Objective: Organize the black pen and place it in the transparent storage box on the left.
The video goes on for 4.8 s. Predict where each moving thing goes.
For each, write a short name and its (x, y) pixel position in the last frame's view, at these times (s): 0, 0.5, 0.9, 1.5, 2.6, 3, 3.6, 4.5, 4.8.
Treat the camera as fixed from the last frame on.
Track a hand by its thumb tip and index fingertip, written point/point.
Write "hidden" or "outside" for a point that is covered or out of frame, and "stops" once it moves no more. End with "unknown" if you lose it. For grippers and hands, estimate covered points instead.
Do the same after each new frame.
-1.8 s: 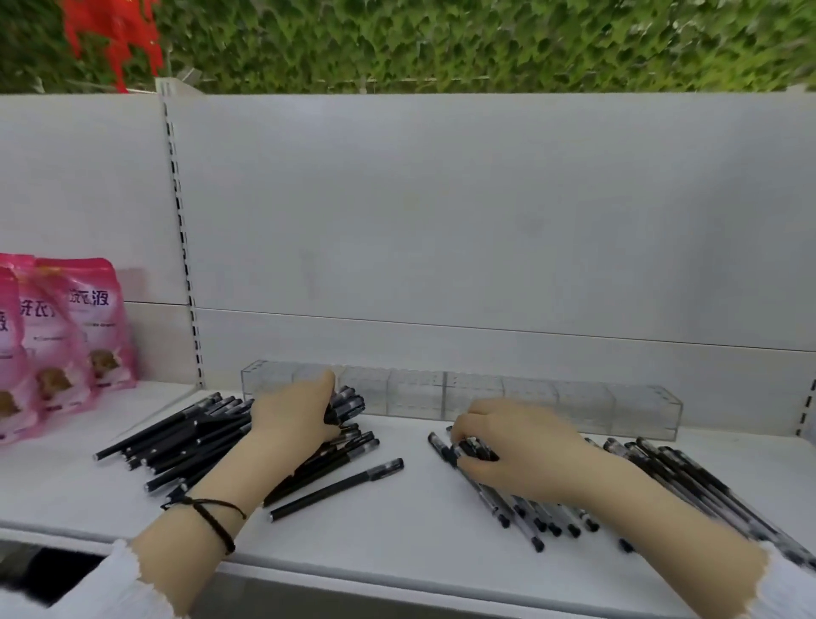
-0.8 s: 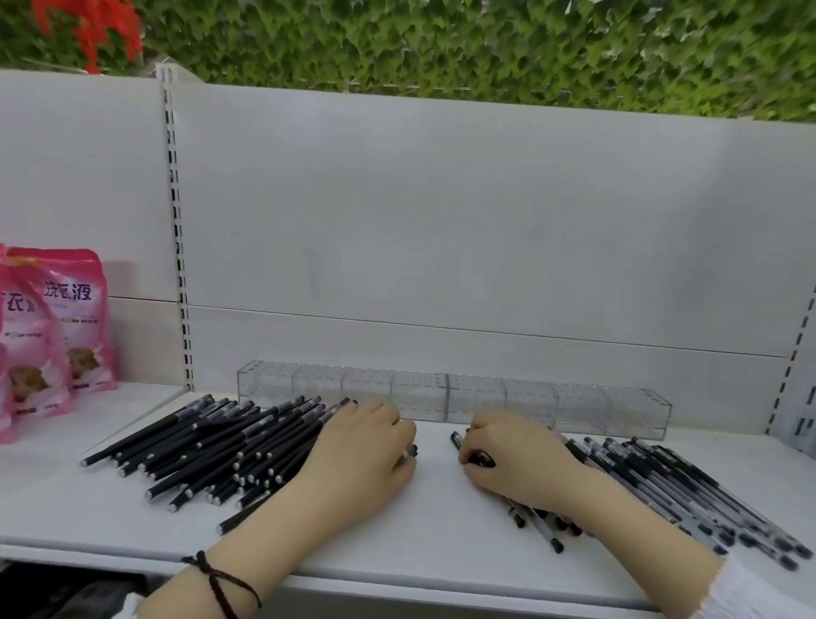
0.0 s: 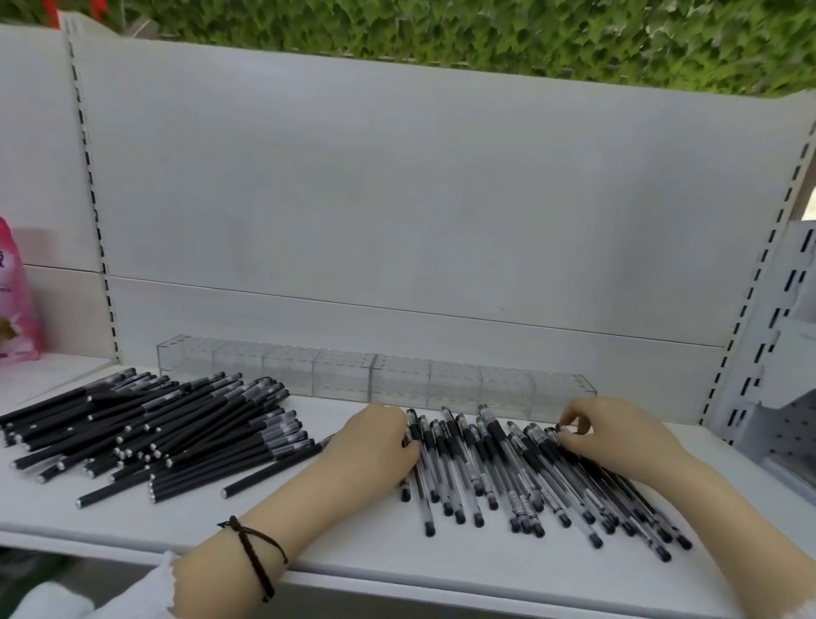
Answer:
pile of clear-barrel black pens: (529, 472) (626, 486) (661, 488) (682, 501) (511, 422) stops
bunch of clear-barrel black pens: hidden hidden hidden hidden (456, 433) (410, 412) (414, 420) stops
left hand: (411, 432)/(388, 444) (548, 454)/(520, 424) (557, 453)/(532, 425) (492, 433)/(485, 419) (436, 392)/(445, 410) (431, 384)/(440, 397) (431, 384)/(442, 399) (421, 384)/(435, 399) (428, 387)/(439, 402)
right hand: (554, 431)/(560, 424) (584, 444)/(595, 442) (595, 443)/(591, 437) (588, 436)/(582, 432) (444, 386)/(458, 399) (466, 407)/(492, 416) (448, 443)/(461, 424) (462, 434)/(470, 423) (451, 384)/(453, 377)

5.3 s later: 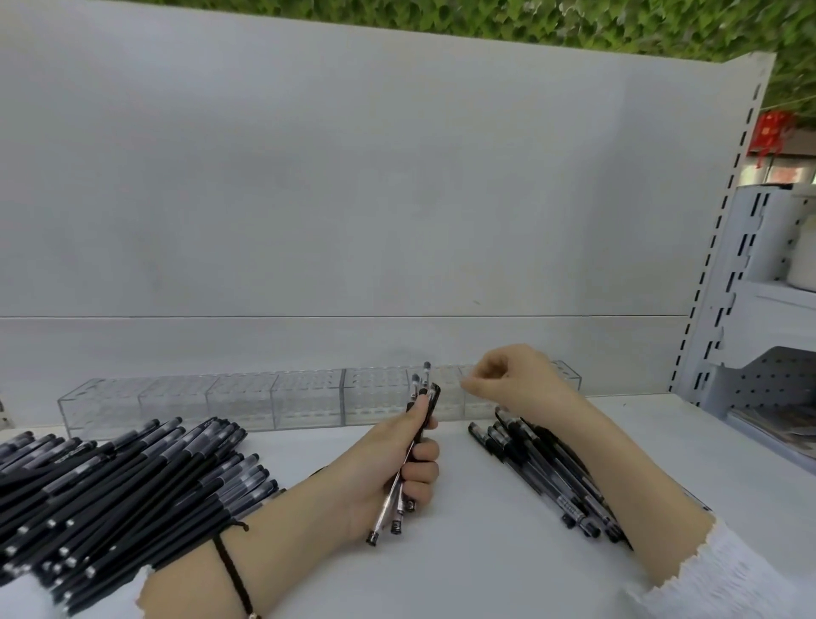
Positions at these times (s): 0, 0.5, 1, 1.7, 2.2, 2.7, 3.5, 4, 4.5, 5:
bunch of clear-barrel black pens: (407, 453) (413, 458) (414, 455) (440, 459) (425, 446) (422, 450) (416, 448) (414, 448) (436, 448) (417, 446)
left hand: (432, 393)/(433, 426) (442, 405)/(445, 431) (428, 410)/(439, 425) (441, 407)/(463, 431) (453, 419)/(449, 425) (458, 423)/(453, 419) (430, 399)/(454, 414) (440, 424)/(443, 416) (452, 411)/(464, 420) (456, 416)/(443, 424)
right hand: (456, 377)/(469, 388) (465, 446)/(479, 434) (452, 442)/(459, 437) (429, 380)/(434, 376) (476, 398)/(496, 399) (470, 456)/(482, 433) (459, 454)/(468, 433) (462, 381)/(467, 376) (439, 376)/(440, 373) (492, 430)/(521, 427)

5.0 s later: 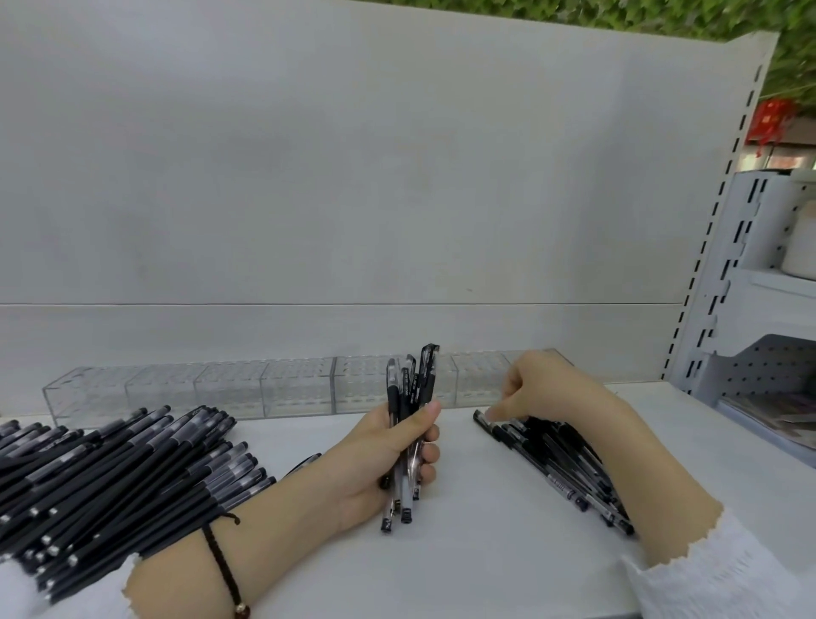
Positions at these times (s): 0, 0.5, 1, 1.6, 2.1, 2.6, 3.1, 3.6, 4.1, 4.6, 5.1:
bunch of clear-barrel black pens: (407, 434) (410, 437) (412, 438) (408, 438) (418, 442) (412, 431) (445, 418) (441, 419) (448, 425) (470, 418) (449, 373)
left hand: (446, 404)/(433, 412) (449, 411)/(438, 418) (449, 423)/(448, 414) (438, 396)/(430, 413) (457, 414)/(444, 423) (463, 418)/(422, 424) (490, 398)/(471, 406) (482, 395)/(469, 405) (487, 398)/(488, 396) (502, 397)/(507, 393) (490, 385)/(478, 373)
right hand: (484, 418)/(513, 415) (466, 433)/(477, 422) (458, 441)/(468, 420) (454, 368)/(450, 368) (435, 370)/(431, 367) (504, 414)/(526, 409) (483, 439)/(493, 410) (476, 446)/(486, 433) (470, 364)/(473, 354) (464, 329)/(478, 325) (479, 307)/(462, 288)

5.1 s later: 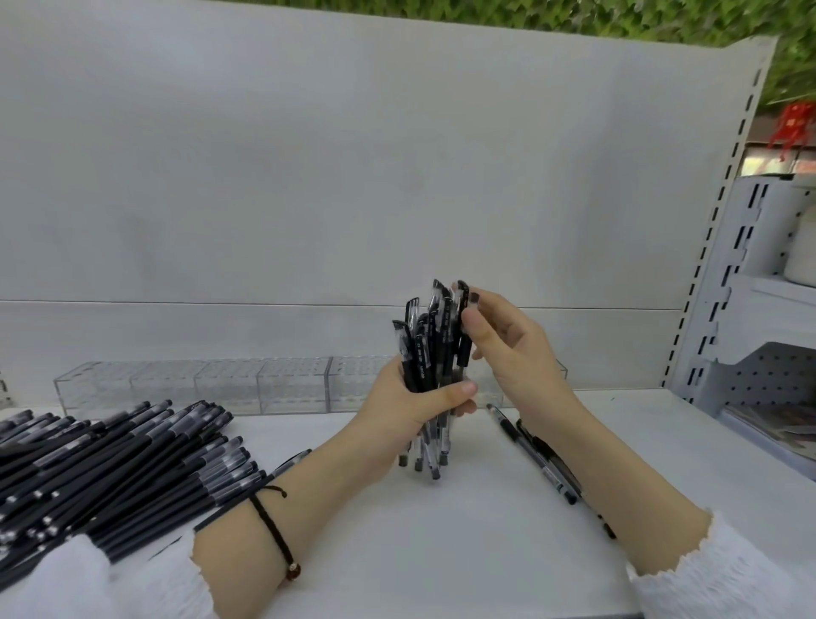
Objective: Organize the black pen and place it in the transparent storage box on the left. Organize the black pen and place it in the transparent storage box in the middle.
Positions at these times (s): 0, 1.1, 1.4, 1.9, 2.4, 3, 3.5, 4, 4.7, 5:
bunch of clear-barrel black pens: (433, 373) (431, 394) (430, 398) (366, 390) (139, 334) (32, 320) outside outside outside outside
black gel pen: hidden hidden hidden hidden (179, 311) (74, 299) (67, 314) (67, 332) (69, 342) (69, 342)
black gel pen: hidden hidden hidden hidden hidden hidden hidden (3, 295) (47, 299) (67, 300)
left hand: (474, 386)/(464, 374) (475, 409)/(456, 381) (466, 407)/(453, 396) (396, 400)/(384, 384) (172, 335)/(183, 326) (64, 311)/(77, 305) (0, 302)/(11, 297) (12, 299)/(24, 292) (42, 320)/(56, 317) (33, 331)/(28, 327)
right hand: (461, 308)/(448, 291) (449, 332)/(434, 296) (458, 328)/(445, 304) (418, 380)/(411, 362) (205, 336)/(222, 326) (87, 259)/(93, 273) (65, 289)/(71, 294) (65, 307)/(81, 286) (64, 269)/(60, 271) (75, 276)/(74, 278)

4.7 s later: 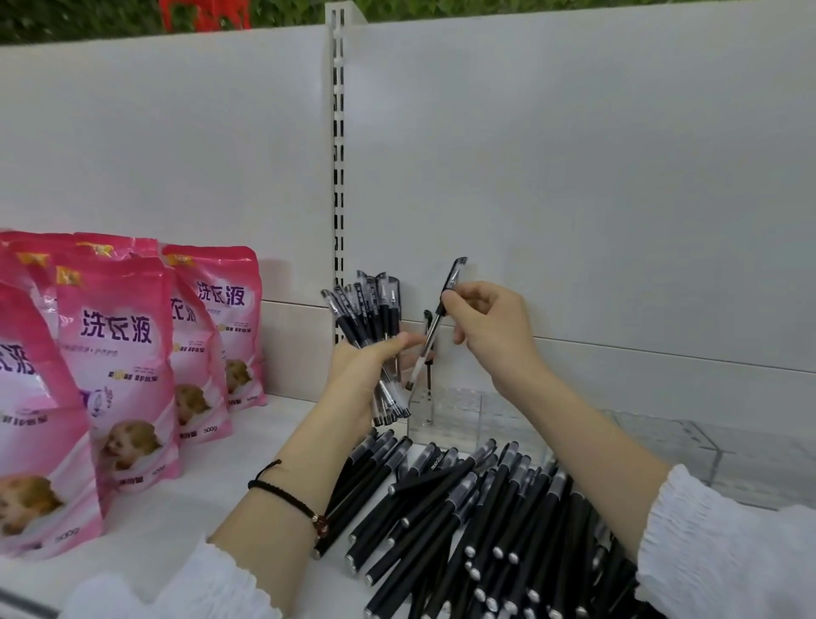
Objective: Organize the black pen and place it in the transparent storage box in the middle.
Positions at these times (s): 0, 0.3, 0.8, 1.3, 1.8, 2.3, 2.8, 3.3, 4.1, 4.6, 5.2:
bunch of clear-barrel black pens: (374, 345) (363, 349) (377, 349) (375, 344) (359, 345) (383, 343) (354, 344) (364, 347) (386, 347) (356, 341) (378, 348)
black gel pen: (435, 323) (443, 324) (428, 371) (428, 371) hidden hidden hidden hidden hidden hidden hidden
black gel pen: hidden hidden hidden (436, 323) (431, 360) (428, 377) stops
black gel pen: hidden hidden hidden hidden hidden (422, 318) (470, 299) (447, 345) (444, 370) stops
black gel pen: hidden hidden hidden hidden hidden hidden hidden hidden (422, 329) (461, 313) (445, 374)
left hand: (413, 341)/(418, 338) (391, 348)/(384, 344) (406, 338)/(410, 342) (409, 331)/(415, 329) (387, 327)/(387, 326) (424, 324)/(424, 319) (383, 317)/(391, 330) (388, 327)/(382, 327) (418, 325)/(421, 326) (384, 320)/(387, 327) (394, 316)/(401, 328)
right hand: (442, 293)/(443, 295) (445, 300)/(444, 302) (422, 347)/(440, 359) (440, 287)/(441, 291) (420, 330)/(432, 333) (422, 292)/(426, 301) (477, 265)/(472, 268) (441, 312)/(446, 316) (436, 290)/(434, 301) (478, 264)/(483, 267) (441, 329)/(454, 333)

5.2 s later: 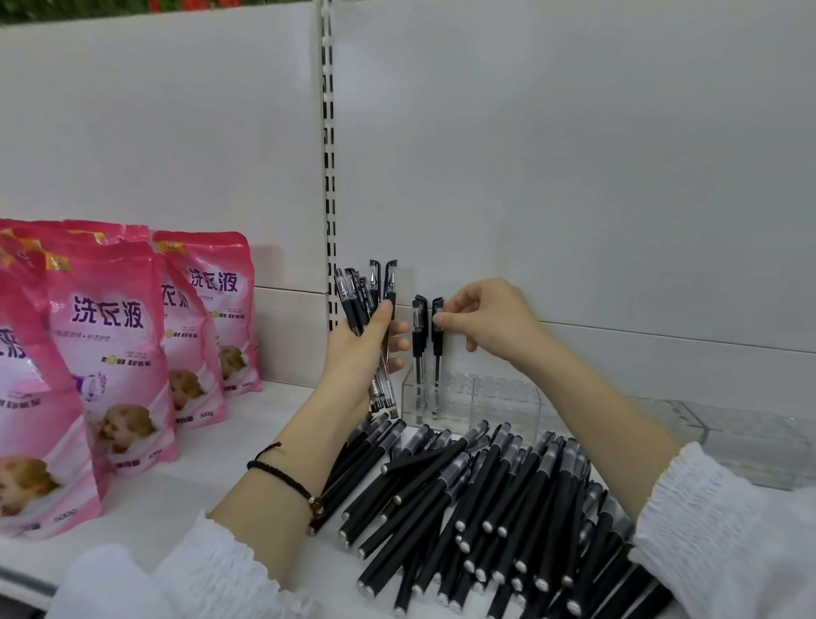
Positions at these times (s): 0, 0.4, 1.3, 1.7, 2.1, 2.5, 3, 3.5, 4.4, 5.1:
bunch of clear-barrel black pens: (371, 332) (386, 334) (356, 341) (374, 333) (367, 326) (369, 339) (383, 339) (388, 335) (379, 347) (402, 338)
black gel pen: hidden (424, 322) (438, 353) (434, 361) (434, 361) (434, 361) (434, 361) (434, 361) (434, 361) hidden
black gel pen: hidden hidden hidden (398, 310) (455, 296) (459, 323) (452, 352) stops
black gel pen: hidden hidden hidden hidden hidden hidden (394, 333) (428, 319) (456, 345) (453, 354)
left hand: (387, 300)/(393, 312) (417, 307)/(419, 309) (368, 308)/(373, 319) (393, 301)/(404, 312) (391, 300)/(400, 324) (390, 298)/(385, 323) (399, 311)/(400, 321) (422, 306)/(421, 318) (383, 322)/(392, 326) (422, 309)/(432, 309)
right hand: (433, 313)/(446, 317) (422, 278)/(433, 295) (427, 305)/(440, 301) (415, 294)/(443, 296) (474, 233)/(475, 254) (453, 267)/(458, 281) (449, 285)/(458, 299) (452, 263)/(455, 268) (449, 287)/(463, 292) (432, 267)/(437, 279)

